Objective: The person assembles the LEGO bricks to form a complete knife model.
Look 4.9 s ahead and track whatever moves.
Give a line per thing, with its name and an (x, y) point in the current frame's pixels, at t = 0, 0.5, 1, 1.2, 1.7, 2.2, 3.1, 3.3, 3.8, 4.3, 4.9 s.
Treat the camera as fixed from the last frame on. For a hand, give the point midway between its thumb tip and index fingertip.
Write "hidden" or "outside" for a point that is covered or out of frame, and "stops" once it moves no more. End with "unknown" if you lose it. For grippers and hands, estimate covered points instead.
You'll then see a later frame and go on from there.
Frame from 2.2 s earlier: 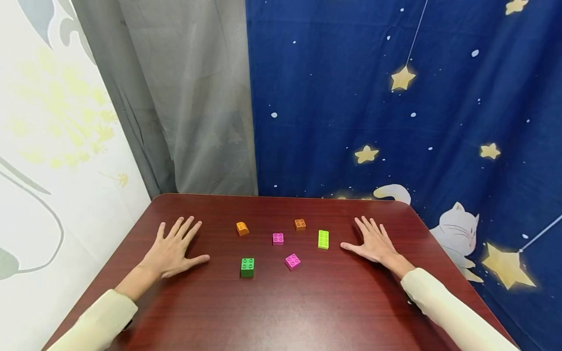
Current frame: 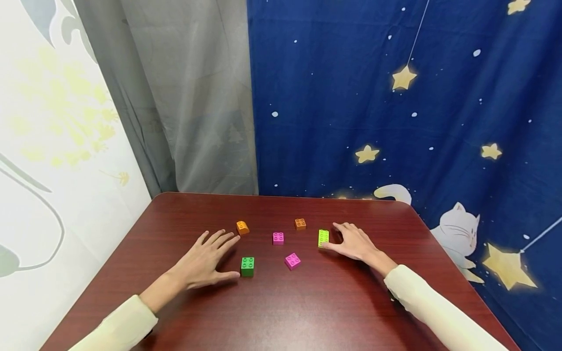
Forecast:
lime green long brick: (323, 238) (323, 238) (324, 238) (326, 238) (327, 238) (327, 238) (323, 236) (318, 235) (303, 235) (288, 239) (268, 248)
left hand: (234, 256) (238, 261) (243, 265) stops
right hand: (323, 235) (317, 238) (317, 238) (319, 238) (320, 238) (319, 240) (316, 237) (312, 236) (296, 237) (282, 242) (262, 250)

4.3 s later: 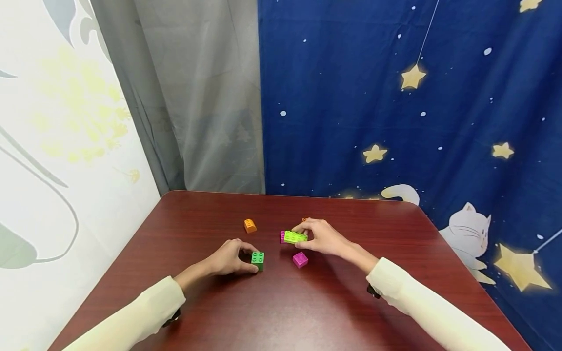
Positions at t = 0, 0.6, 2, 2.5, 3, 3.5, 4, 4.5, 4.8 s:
lime green long brick: (296, 238) (276, 246) (258, 255) stops
right hand: (290, 240) (270, 248) (250, 258) (250, 259) (250, 259) (250, 260) (251, 260) (252, 251) (253, 253)

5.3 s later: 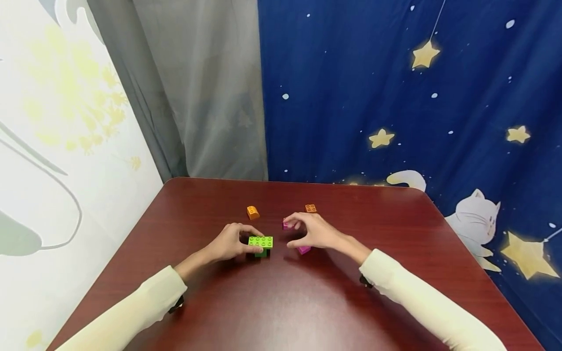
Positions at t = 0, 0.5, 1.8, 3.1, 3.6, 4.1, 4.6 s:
pink square brick: (304, 249) (303, 245) (291, 234) (264, 236) (261, 238) stops
right hand: (281, 236) (297, 244) (282, 236) (255, 239) stops

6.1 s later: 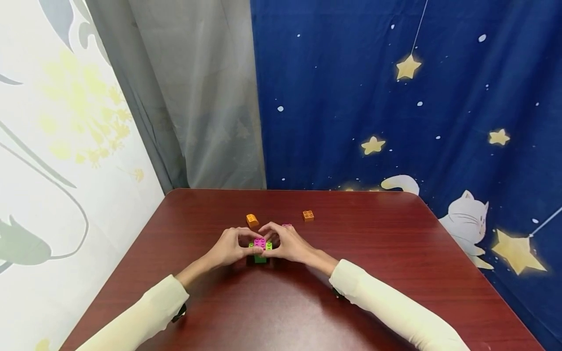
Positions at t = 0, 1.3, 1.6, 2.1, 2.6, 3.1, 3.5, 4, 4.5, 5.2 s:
pink square brick: (288, 226) (288, 226) (288, 226) (286, 229) (286, 228) (284, 227) (279, 228) (271, 231) (261, 235) (260, 239)
right hand: (254, 244) (282, 226) (281, 227) (279, 229) (278, 228) (276, 229) (270, 230) (262, 234) (253, 238) (251, 242)

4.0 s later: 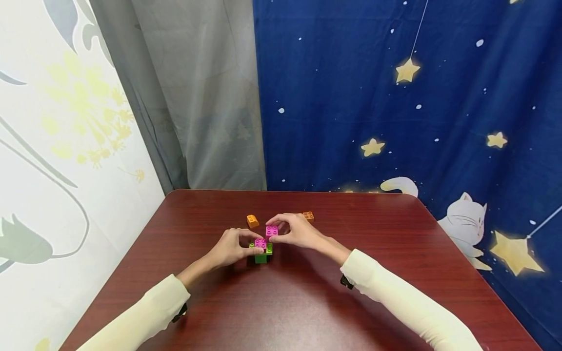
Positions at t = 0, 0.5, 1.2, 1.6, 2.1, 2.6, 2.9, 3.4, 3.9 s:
pink square brick: (272, 231) (262, 235) (261, 239) stops
right hand: (263, 234) (254, 238) (252, 242) (251, 243) (251, 243) (252, 244) (254, 244) stops

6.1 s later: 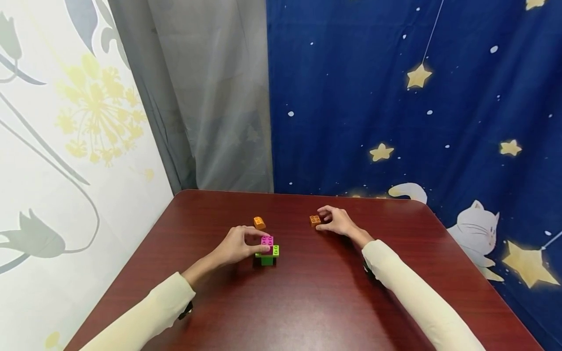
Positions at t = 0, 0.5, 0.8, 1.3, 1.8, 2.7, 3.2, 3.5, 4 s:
dark orange square brick: (315, 220) (315, 221) (315, 221) (314, 223) (310, 223) (301, 224) (294, 225) (290, 225) (277, 231)
right hand: (313, 219) (312, 222) (311, 223) (311, 225) (306, 224) (296, 225) (290, 226) (285, 228) (272, 234)

